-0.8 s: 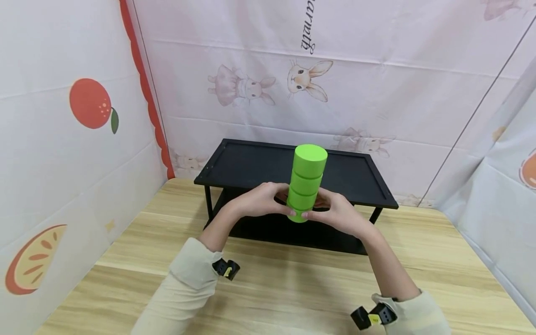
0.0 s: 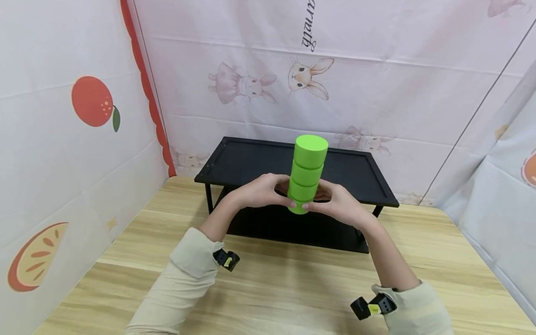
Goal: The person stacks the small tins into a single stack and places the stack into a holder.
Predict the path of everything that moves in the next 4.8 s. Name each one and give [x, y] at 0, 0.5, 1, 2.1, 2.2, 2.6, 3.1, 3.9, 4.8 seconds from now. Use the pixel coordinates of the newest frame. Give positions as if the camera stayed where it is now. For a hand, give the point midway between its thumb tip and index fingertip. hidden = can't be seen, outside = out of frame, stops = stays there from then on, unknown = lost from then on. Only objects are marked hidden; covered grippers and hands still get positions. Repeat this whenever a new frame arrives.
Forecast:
stack of green tins: [306, 173] [305, 168] [305, 163] [306, 153] [306, 153] [305, 152] [304, 149] [301, 146] [303, 143]
left hand: [294, 196] [293, 191] [293, 186] [294, 176] [294, 175] [294, 174] [294, 172] [292, 168] [293, 164]
right hand: [299, 197] [298, 192] [299, 187] [299, 176] [298, 175] [298, 174] [297, 172] [296, 168] [297, 164]

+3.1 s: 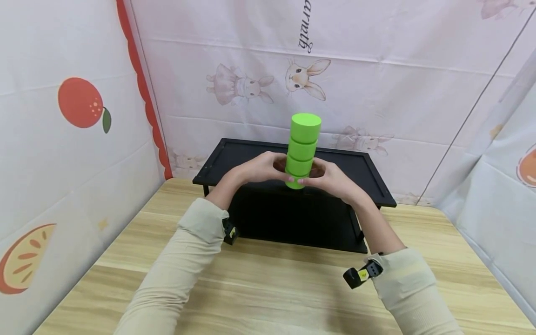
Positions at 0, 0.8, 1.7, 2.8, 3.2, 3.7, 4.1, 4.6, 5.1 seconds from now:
left hand: [291, 172] [289, 168] [291, 164] [290, 160] stops
right hand: [295, 173] [293, 168] [295, 164] [293, 160] stops

